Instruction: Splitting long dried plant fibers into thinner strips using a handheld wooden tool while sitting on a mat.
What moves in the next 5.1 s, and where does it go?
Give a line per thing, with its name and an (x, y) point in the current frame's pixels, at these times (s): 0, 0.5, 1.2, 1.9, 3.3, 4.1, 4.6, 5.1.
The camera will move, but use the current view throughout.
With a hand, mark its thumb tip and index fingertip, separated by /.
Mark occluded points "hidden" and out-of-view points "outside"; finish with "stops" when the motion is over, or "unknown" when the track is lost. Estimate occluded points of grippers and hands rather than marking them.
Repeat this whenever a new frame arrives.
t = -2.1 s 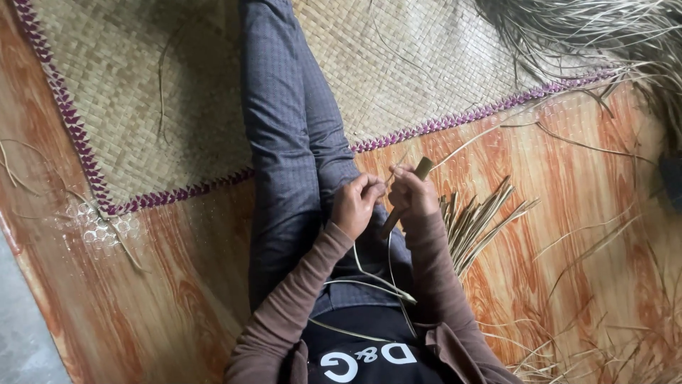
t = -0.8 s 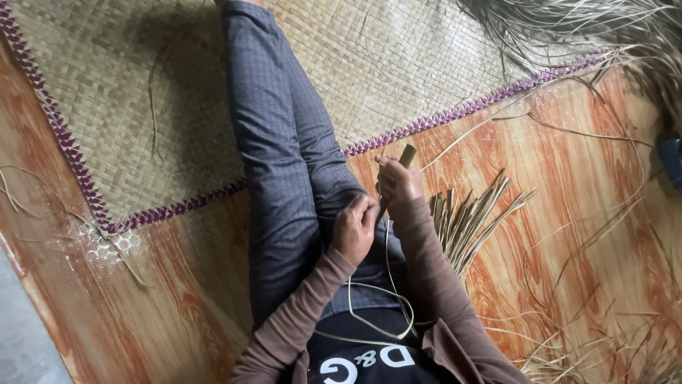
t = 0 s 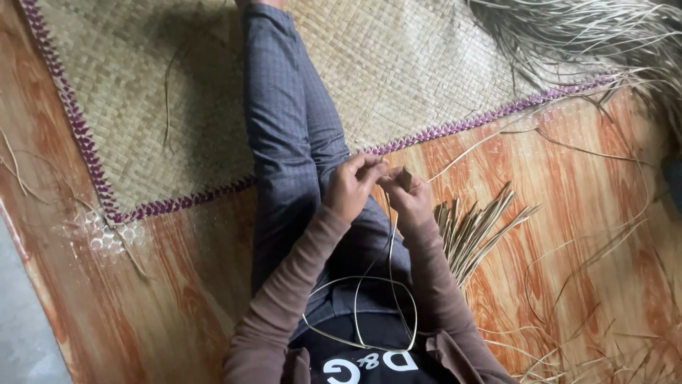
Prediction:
flat wooden stick tool: (403, 183) (402, 189) (394, 187) (392, 215) (436, 232) (416, 219) (439, 222) (414, 230)
long dried fiber strip: (384, 174) (378, 179) (380, 175) (372, 183) (431, 197) (398, 197) (418, 209) (394, 205)
left hand: (384, 166)/(382, 164) (372, 152)/(374, 159) (381, 166)/(382, 167) (366, 142)/(367, 143) (389, 165)/(395, 169) (399, 207)/(398, 211) (411, 236)/(407, 221) (398, 212)/(394, 215)
right hand: (384, 182)/(382, 183) (380, 189)/(380, 189) (381, 185)/(381, 182) (383, 216)/(382, 222) (429, 206)/(424, 206) (412, 194)/(406, 189) (437, 192)/(436, 196) (404, 203)/(399, 199)

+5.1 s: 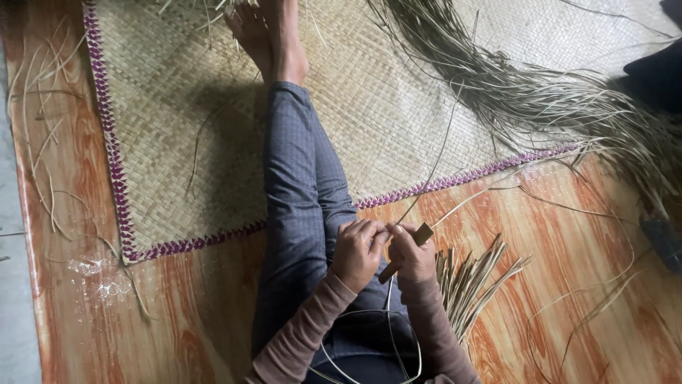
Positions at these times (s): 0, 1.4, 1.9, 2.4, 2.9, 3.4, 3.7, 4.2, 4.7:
flat wooden stick tool: (406, 253) (400, 223) (386, 243) (389, 266) (419, 243) (415, 239) (408, 240) (407, 241) (404, 227)
long dried fiber strip: (388, 228) (381, 221) (366, 223) (361, 220) (406, 216) (397, 219) (396, 216) (393, 217) (390, 223)
left hand: (391, 231)/(388, 234) (381, 213)/(379, 210) (364, 196)/(364, 197) (351, 170)/(353, 174) (406, 225)/(405, 215) (393, 221)/(393, 222) (393, 218)/(393, 220) (392, 221)/(392, 222) (390, 230)/(388, 233)
right hand: (396, 229)/(392, 226) (382, 218)/(380, 218) (370, 244)/(367, 246) (375, 275)/(371, 273) (415, 217)/(409, 218) (409, 215)/(406, 211) (402, 216)/(399, 212) (402, 218)/(398, 217) (397, 202)/(399, 212)

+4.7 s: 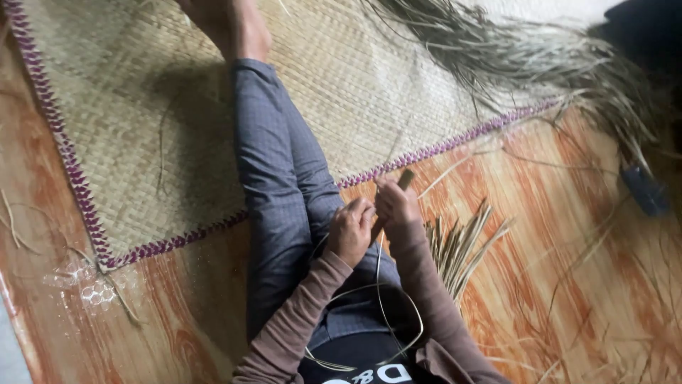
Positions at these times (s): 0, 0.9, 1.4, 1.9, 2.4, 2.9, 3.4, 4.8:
flat wooden stick tool: (390, 206) (396, 211) (395, 215) (389, 212) (392, 195) (414, 178) (404, 239) (403, 176)
long dried fiber strip: (375, 203) (382, 187) (376, 193) (377, 196) (373, 211) (372, 249) (346, 217) (356, 203)
left hand: (376, 210)/(374, 213) (390, 197)/(380, 195) (372, 194)/(375, 193) (376, 199)/(377, 203) (370, 222)/(371, 228) (368, 246)/(367, 255) (355, 218)/(355, 217) (356, 214)/(359, 224)
right hand: (381, 180)/(383, 190) (386, 185)/(385, 185) (383, 191)/(382, 188) (381, 187)/(382, 189) (383, 168)/(393, 178) (418, 148)/(420, 158) (413, 217)/(382, 210) (397, 179)/(402, 176)

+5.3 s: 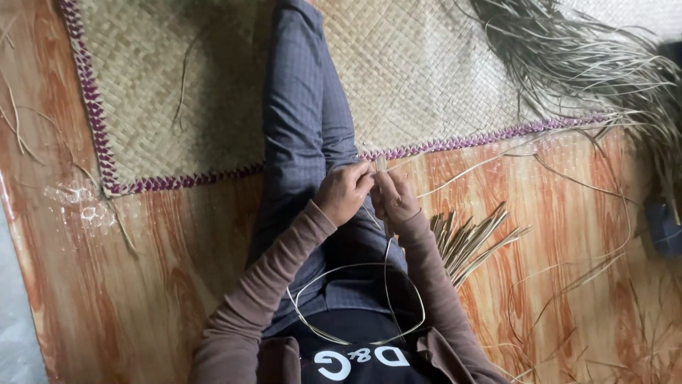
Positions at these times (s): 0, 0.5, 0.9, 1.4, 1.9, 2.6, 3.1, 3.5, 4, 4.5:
flat wooden stick tool: (385, 192) (388, 197) (402, 215) (424, 261) (447, 200) (567, 261) (540, 221) (423, 199) (563, 211) (536, 188)
long dried fiber strip: (375, 174) (382, 173) (387, 177) (371, 162) (420, 182) (407, 177) (376, 173) (398, 178) (411, 171) (363, 174)
left hand: (376, 173)/(370, 182) (380, 174)/(374, 180) (379, 167)/(373, 172) (373, 161)/(366, 169) (417, 183)/(413, 188) (397, 174)/(395, 176) (377, 175)/(375, 182) (392, 176)/(387, 183) (354, 166)/(351, 171) (357, 177)/(355, 183)
right hand: (383, 170)/(376, 186) (391, 173)/(382, 193) (405, 192)/(396, 212) (409, 276)/(404, 268) (430, 185)/(430, 187) (576, 233)/(568, 242) (560, 195)/(553, 188) (419, 172)/(420, 179) (582, 179)/(580, 191) (537, 181)/(534, 184)

